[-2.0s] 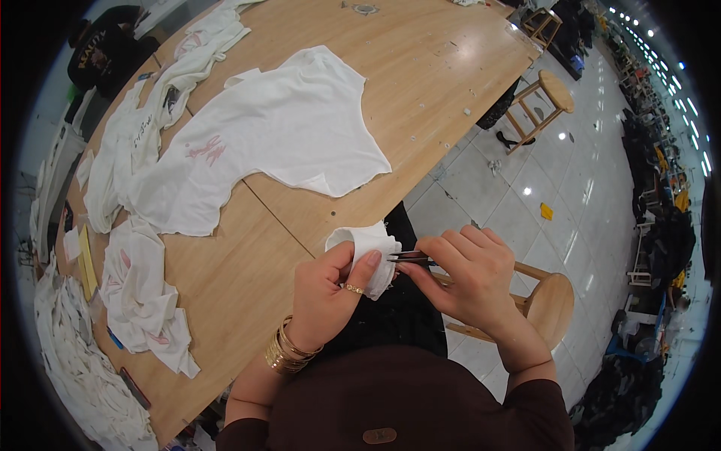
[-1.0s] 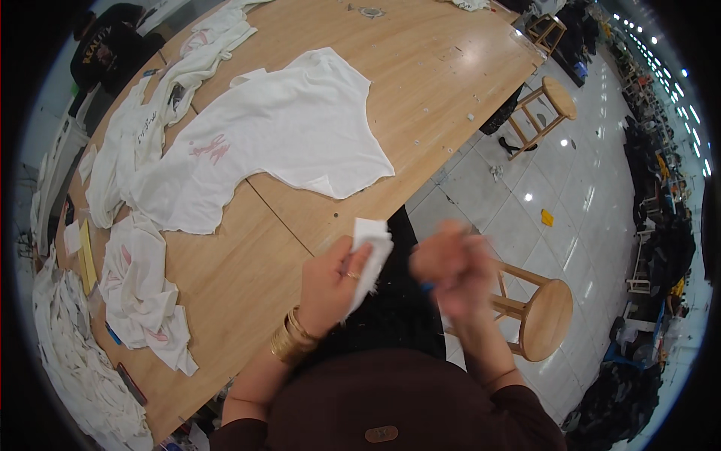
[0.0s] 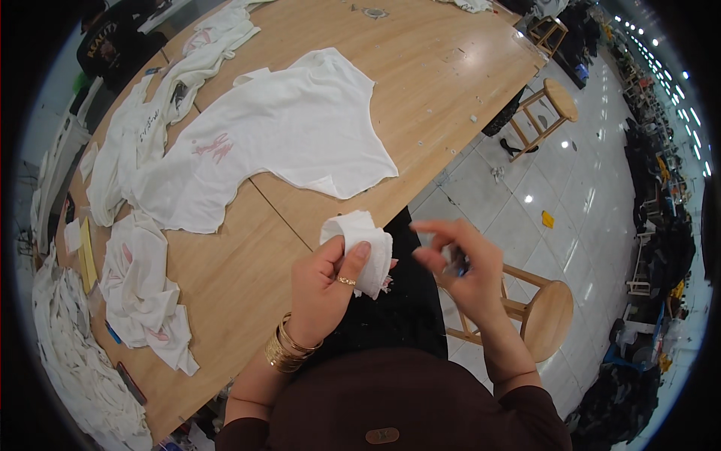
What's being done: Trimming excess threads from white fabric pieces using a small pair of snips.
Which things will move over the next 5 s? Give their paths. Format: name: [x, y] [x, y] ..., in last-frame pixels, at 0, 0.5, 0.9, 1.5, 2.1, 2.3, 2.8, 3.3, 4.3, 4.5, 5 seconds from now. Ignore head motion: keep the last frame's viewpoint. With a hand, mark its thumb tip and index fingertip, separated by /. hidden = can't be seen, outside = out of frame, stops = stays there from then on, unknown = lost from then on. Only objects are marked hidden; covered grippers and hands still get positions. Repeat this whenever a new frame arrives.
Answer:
white fabric band: [365, 248] [367, 251] [378, 263] [376, 267] [383, 280] [371, 270] [379, 270] [377, 270] [380, 263] [380, 266] [378, 261]
blue-handled thread snips: [457, 262] [434, 304] [420, 284] [421, 286] [443, 260] [464, 221] [424, 284] [494, 247] [454, 271] [430, 279] [445, 274]
left hand: [364, 242]/[373, 250] [373, 246]/[361, 265] [372, 250]/[368, 264] [375, 254]/[375, 262] [377, 262]/[368, 276] [361, 252]/[365, 263] [380, 265]/[379, 265] [376, 263]/[379, 263] [379, 265]/[381, 264] [383, 268]/[382, 266] [377, 263]/[379, 254]
right hand: [414, 260]/[419, 243] [406, 309]/[399, 296] [414, 264]/[407, 255] [410, 268]/[406, 263] [431, 266]/[430, 260] [440, 233]/[450, 220] [410, 282]/[406, 260] [456, 250]/[457, 241] [418, 263]/[425, 246] [407, 267]/[411, 258] [420, 277]/[417, 254]

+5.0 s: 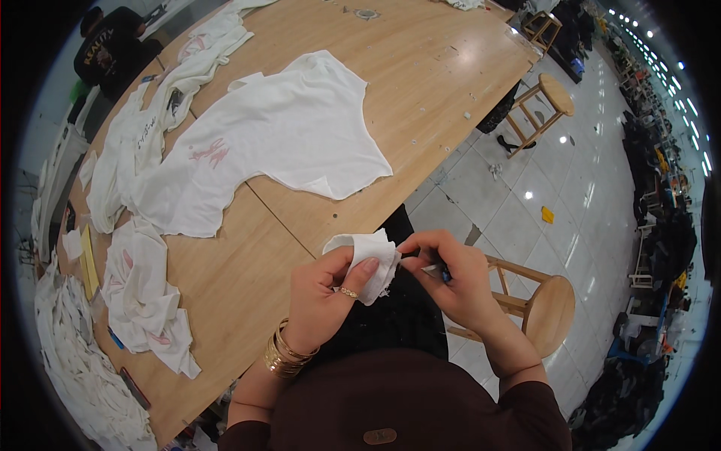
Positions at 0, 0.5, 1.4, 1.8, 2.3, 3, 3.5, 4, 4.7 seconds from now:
blue-handled thread snips: [438, 271] [409, 310] [455, 249] [443, 261] [450, 242] [442, 240] [451, 240] [451, 207] [584, 203]
left hand: [371, 262]/[372, 253] [374, 261]/[375, 252] [379, 272]/[376, 234] [381, 273]/[373, 226] [379, 269]/[371, 224] [382, 268]/[375, 219] [374, 268]/[379, 224] [327, 268]/[363, 229] [356, 249]/[368, 223]
right hand: [413, 275]/[409, 252] [404, 299]/[394, 282] [420, 241]/[423, 233] [404, 257]/[412, 246] [410, 244]/[416, 240] [413, 242]/[408, 240] [410, 252]/[411, 253] [413, 207]/[416, 199] [575, 184]/[576, 180]

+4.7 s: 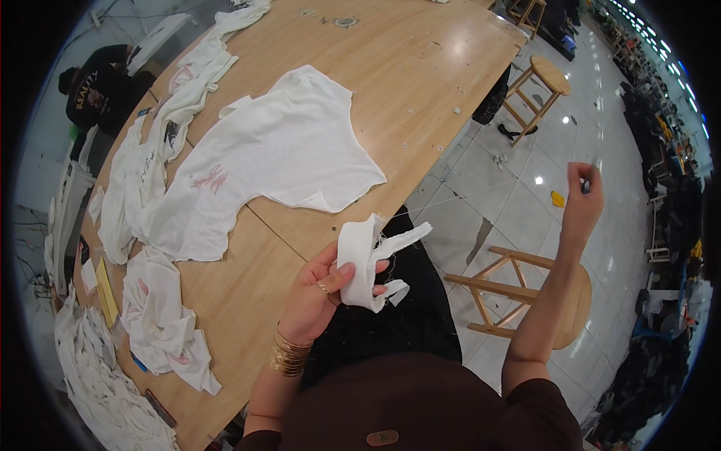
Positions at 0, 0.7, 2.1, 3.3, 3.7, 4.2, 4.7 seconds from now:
white fabric band: [360, 262] [382, 251] [389, 270] [388, 274] [375, 301] [378, 273] [375, 281]
blue-handled thread snips: [585, 186] [453, 253] [448, 251] [430, 276] [424, 286] [437, 269] [441, 273]
left hand: [349, 262]/[360, 235] [387, 265]/[374, 218] [379, 258]/[385, 246] [383, 262]/[381, 266] [392, 276]/[390, 284] [380, 264]/[381, 272] [386, 283]/[381, 282]
right hand: [573, 168]/[574, 163] [435, 241]/[438, 238] [419, 242]/[421, 234] [405, 274]/[410, 266] [405, 284]/[412, 281] [414, 276]/[407, 256] [409, 280]/[407, 272]

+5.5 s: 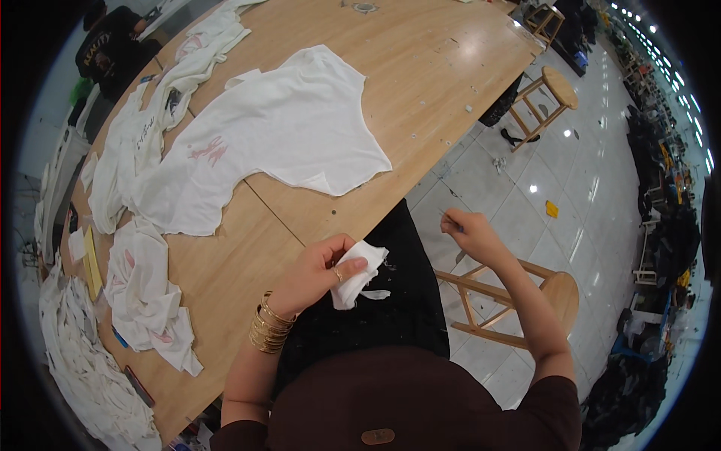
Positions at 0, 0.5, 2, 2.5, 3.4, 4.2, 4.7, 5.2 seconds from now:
white fabric band: [358, 273] [368, 254] [373, 258] [378, 259] [382, 260] [383, 259] [379, 272] [355, 269]
blue-handled thread snips: [455, 223] [438, 266] [405, 281] [400, 288] [410, 279] [414, 277] [416, 276] [512, 249]
left hand: [365, 266]/[364, 263] [370, 274]/[364, 232] [374, 281]/[360, 224] [377, 281]/[365, 227] [380, 288]/[369, 230] [381, 287]/[373, 234] [385, 272]/[388, 269] [353, 249]/[352, 255]
right hand: [441, 229]/[440, 224] [417, 276]/[413, 267] [408, 294]/[423, 286] [404, 298]/[419, 287] [411, 292]/[432, 279] [404, 292]/[428, 278] [388, 285]/[390, 269] [535, 229]/[516, 244]

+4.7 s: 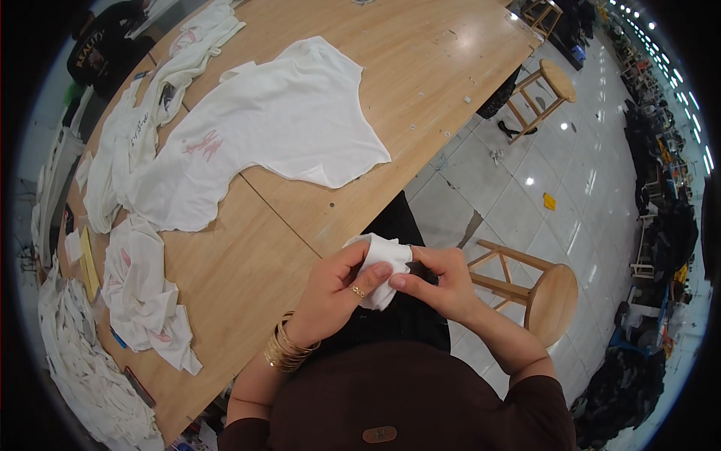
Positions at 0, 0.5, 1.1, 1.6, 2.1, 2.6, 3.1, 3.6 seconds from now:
white fabric band: [383, 266] [357, 263] [374, 265] [373, 265] [378, 264] [356, 262] [368, 267] [369, 266]
blue-handled thread snips: [420, 269] [519, 243] [419, 264] [418, 261] [426, 262] [523, 229] [399, 271] [402, 268]
left hand: [389, 267]/[392, 263] [354, 242]/[354, 249] [379, 262]/[376, 258] [378, 264]/[375, 259] [383, 264]/[376, 261] [355, 256]/[356, 258] [364, 256]/[364, 261] [369, 260]/[365, 267]
right hand: [393, 279]/[393, 263] [542, 223]/[522, 238] [411, 273]/[420, 258] [410, 269]/[418, 255] [397, 266]/[416, 267] [550, 207]/[528, 225] [397, 284]/[406, 264] [403, 281]/[413, 266]

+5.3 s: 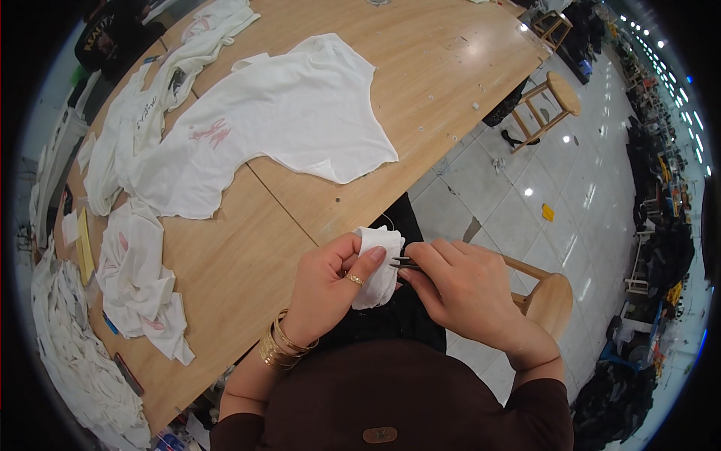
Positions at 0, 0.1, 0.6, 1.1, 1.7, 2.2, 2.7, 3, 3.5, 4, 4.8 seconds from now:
white fabric band: [379, 264] [378, 264] [380, 266] [383, 246] [353, 247] [355, 256] [352, 256] [352, 250] [371, 251] [366, 259] [365, 253]
blue-handled thread snips: [408, 263] [407, 263] [416, 263] [445, 261] [472, 259] [412, 256] [399, 287] [424, 280] [422, 287] [404, 258] [401, 261]
left hand: [379, 250]/[381, 256] [378, 251]/[380, 256] [383, 255]/[378, 260] [395, 248]/[376, 262] [349, 243]/[338, 261] [347, 250]/[341, 260] [343, 247]/[346, 256] [350, 247]/[356, 250] [366, 255]/[367, 256] [367, 258]/[365, 246] [371, 267]/[366, 248]
right hand: [414, 274]/[419, 260] [410, 274]/[418, 260] [388, 266]/[399, 277] [416, 240]/[416, 281] [520, 196]/[510, 224] [399, 265]/[408, 238] [380, 277]/[381, 268] [394, 275]/[395, 255] [391, 307]/[391, 297] [401, 273]/[406, 250] [405, 272]/[408, 252]

